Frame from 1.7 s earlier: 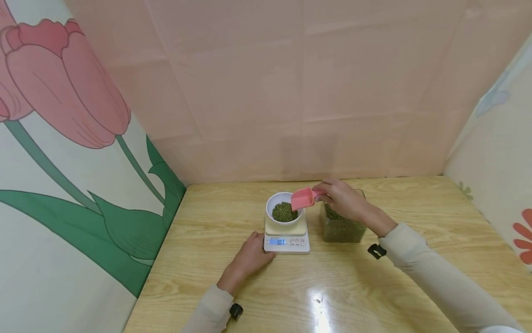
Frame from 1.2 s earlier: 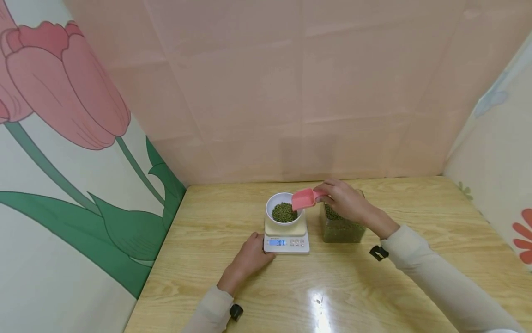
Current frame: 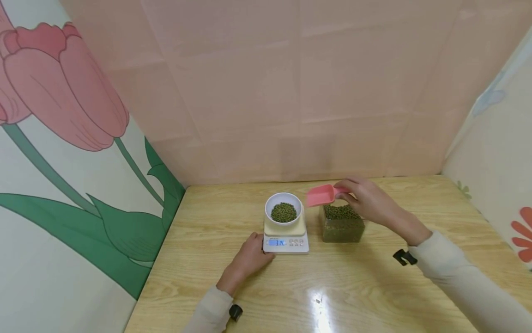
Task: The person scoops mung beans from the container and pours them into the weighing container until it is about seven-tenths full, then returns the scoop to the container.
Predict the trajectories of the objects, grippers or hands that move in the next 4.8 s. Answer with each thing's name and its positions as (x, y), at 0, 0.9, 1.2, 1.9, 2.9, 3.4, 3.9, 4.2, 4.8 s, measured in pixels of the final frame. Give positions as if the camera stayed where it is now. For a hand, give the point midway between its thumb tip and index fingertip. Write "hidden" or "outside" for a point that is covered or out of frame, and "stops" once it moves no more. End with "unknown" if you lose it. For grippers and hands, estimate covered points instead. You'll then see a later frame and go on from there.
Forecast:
pink plastic scoop: (322, 194) (338, 194) (343, 194) (350, 197) (347, 201) (346, 203) (345, 204) stops
right hand: (346, 193) (362, 194) (367, 193) (373, 195) (366, 198) (364, 201) (361, 201) stops

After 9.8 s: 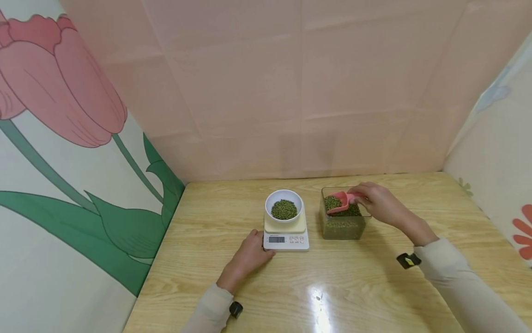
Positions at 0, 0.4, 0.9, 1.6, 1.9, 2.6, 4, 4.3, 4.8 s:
pink plastic scoop: (340, 202) (340, 201) (341, 201) (343, 199) (345, 199) (347, 196) (347, 193) (344, 191) (337, 189)
right hand: (360, 197) (361, 198) (363, 197) (367, 196) (368, 196) (372, 194) (372, 192) (369, 190) (361, 188)

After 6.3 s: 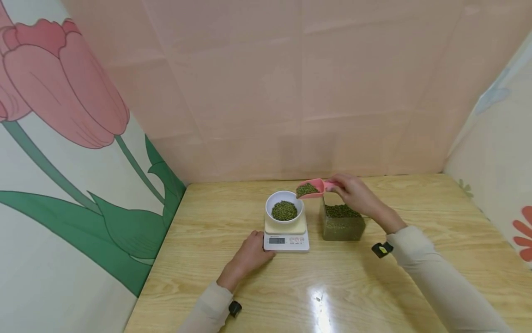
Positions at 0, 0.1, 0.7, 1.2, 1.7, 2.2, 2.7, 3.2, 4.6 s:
pink plastic scoop: (313, 189) (313, 189) (308, 191) (304, 194) stops
right hand: (337, 187) (336, 187) (332, 189) (327, 192) (326, 193) stops

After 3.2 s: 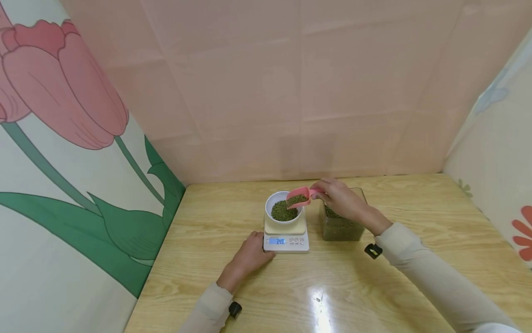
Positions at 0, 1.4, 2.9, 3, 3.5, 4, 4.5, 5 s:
pink plastic scoop: (300, 197) (301, 197) (302, 197) (304, 197) (315, 194) (327, 191) (338, 190) (347, 192)
right hand: (322, 194) (322, 194) (325, 196) (327, 195) (339, 193) (352, 191) (363, 190) (372, 191)

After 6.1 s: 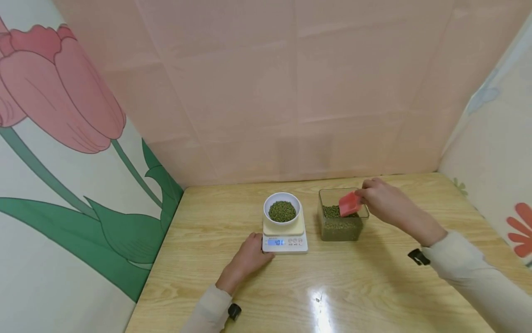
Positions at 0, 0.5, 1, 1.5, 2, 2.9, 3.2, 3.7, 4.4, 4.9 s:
pink plastic scoop: (350, 203) (349, 205) (346, 206) (342, 206) (340, 207) (338, 207) stops
right hand: (367, 200) (366, 204) (363, 205) (360, 205) (357, 205) (354, 207) (353, 206) (351, 205) stops

